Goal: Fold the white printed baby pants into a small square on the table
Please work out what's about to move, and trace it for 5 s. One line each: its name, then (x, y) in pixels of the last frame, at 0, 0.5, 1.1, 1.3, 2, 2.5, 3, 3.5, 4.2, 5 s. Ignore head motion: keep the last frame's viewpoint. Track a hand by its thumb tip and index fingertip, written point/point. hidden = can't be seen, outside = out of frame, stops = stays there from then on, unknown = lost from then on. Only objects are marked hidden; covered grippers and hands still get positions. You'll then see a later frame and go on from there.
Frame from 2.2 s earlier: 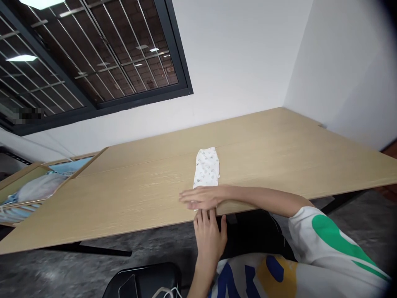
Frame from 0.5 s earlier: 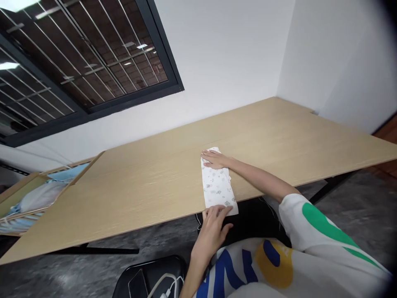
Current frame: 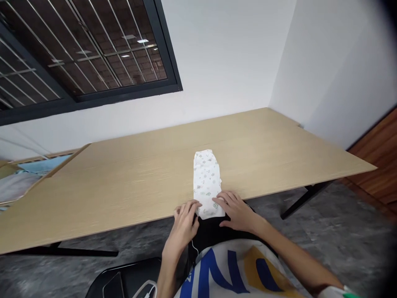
white printed baby pants: (207, 180) (207, 181) (206, 183) (205, 177) (206, 178) (206, 178) (206, 178) (214, 188) (214, 175) (214, 176)
left hand: (191, 218)/(202, 205) (193, 213)/(202, 207) (187, 208)/(185, 201) (198, 207)/(196, 197) (215, 206)/(209, 199) (214, 207)/(209, 192) (215, 208)/(211, 196) (209, 213)/(204, 198) (218, 196)/(213, 185) (219, 186)/(206, 171)
right hand: (219, 220)/(211, 201) (226, 208)/(213, 201) (216, 184)/(210, 181) (209, 163)/(207, 162) (197, 205)/(187, 194) (201, 176)/(194, 167) (215, 199)/(207, 182) (227, 198)/(218, 194) (223, 168)/(222, 163) (220, 178)/(219, 165)

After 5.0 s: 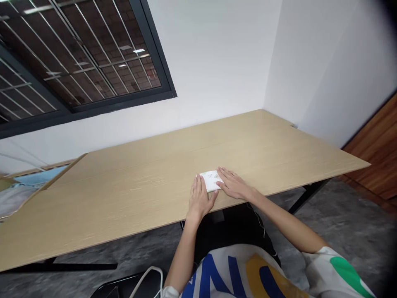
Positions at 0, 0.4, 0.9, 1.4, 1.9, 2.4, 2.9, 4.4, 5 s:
white printed baby pants: (210, 180) (211, 181) (204, 174) (201, 177) (200, 176) (202, 177) (203, 177) (287, 210) (223, 185)
left hand: (216, 191)/(202, 176) (213, 193)/(205, 179) (196, 179)/(195, 175) (202, 188)/(193, 181) (214, 194)/(206, 187) (201, 188)/(195, 185) (200, 184)/(198, 187) (279, 196)/(283, 193) (190, 155)/(193, 151)
right hand: (217, 183)/(215, 170) (221, 189)/(213, 174) (211, 169)/(208, 165) (200, 159)/(198, 154) (194, 187)/(188, 183) (202, 164)/(199, 159) (203, 170)/(202, 167) (293, 207)/(293, 184) (266, 173)/(260, 167)

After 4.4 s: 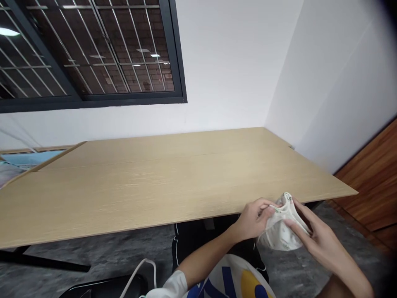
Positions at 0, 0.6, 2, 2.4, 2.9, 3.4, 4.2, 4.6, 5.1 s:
white printed baby pants: (282, 223) (227, 190) (224, 190) (218, 182) (209, 186) (206, 182) (205, 181) (206, 180) (196, 183)
left hand: (276, 209)/(279, 207) (198, 157)/(201, 154) (188, 168)/(185, 167) (175, 157)/(175, 158) (187, 159)/(190, 159) unknown
right hand: (288, 223)/(289, 200) (267, 184)/(262, 177) (243, 164)/(247, 164) (250, 153)/(248, 151) (224, 155)/(220, 156) (219, 158)/(215, 158) (217, 155)/(217, 156) (217, 154)/(216, 153) (201, 150)/(202, 148)

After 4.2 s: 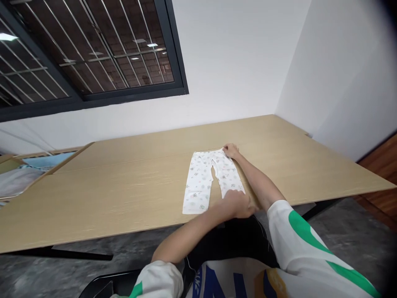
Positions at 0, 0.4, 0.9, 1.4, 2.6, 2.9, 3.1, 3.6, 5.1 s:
white printed baby pants: (213, 177) (213, 177) (203, 180) (198, 183) (199, 181) (199, 181) (199, 181) (199, 181) (202, 191)
left hand: (258, 207)/(245, 205) (245, 202)/(241, 206) (211, 199)/(212, 214) (182, 209)/(184, 220) (208, 221)/(206, 205) (208, 223)/(207, 206) (207, 223)/(207, 206) (201, 223)/(206, 206) (189, 225)/(188, 218)
right hand: (224, 149)/(223, 149) (223, 147)/(223, 146) (206, 144)/(207, 142) (194, 151)/(194, 148) (187, 199)/(179, 191) (191, 174)/(187, 168) (194, 166)/(191, 160) (196, 162)/(191, 154) (207, 183)/(203, 182)

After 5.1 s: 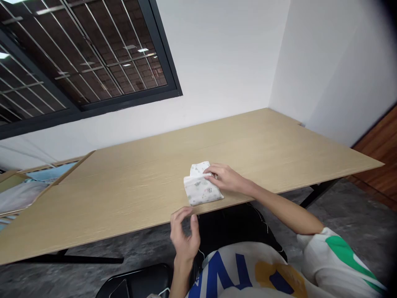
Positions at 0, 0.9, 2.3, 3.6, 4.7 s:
left hand: (193, 216)/(191, 210) (219, 205)/(209, 199) (199, 194)/(201, 194) (196, 189)/(191, 185) (212, 193)/(198, 179)
right hand: (207, 177)/(203, 176) (194, 209)/(184, 200) (214, 201)/(208, 186) (212, 176)/(215, 171) (216, 190)/(207, 174)

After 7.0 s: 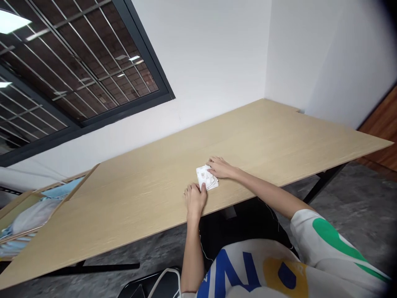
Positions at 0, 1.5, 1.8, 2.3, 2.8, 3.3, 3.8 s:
white printed baby pants: (207, 177) (314, 209) (298, 192) (283, 195) (221, 179) (214, 177) (217, 180)
left hand: (202, 185)/(200, 189) (324, 223)/(320, 207) (295, 198)/(297, 189) (257, 179)/(260, 175) (181, 152)/(179, 145) (175, 150)/(178, 151) (197, 159)/(194, 156)

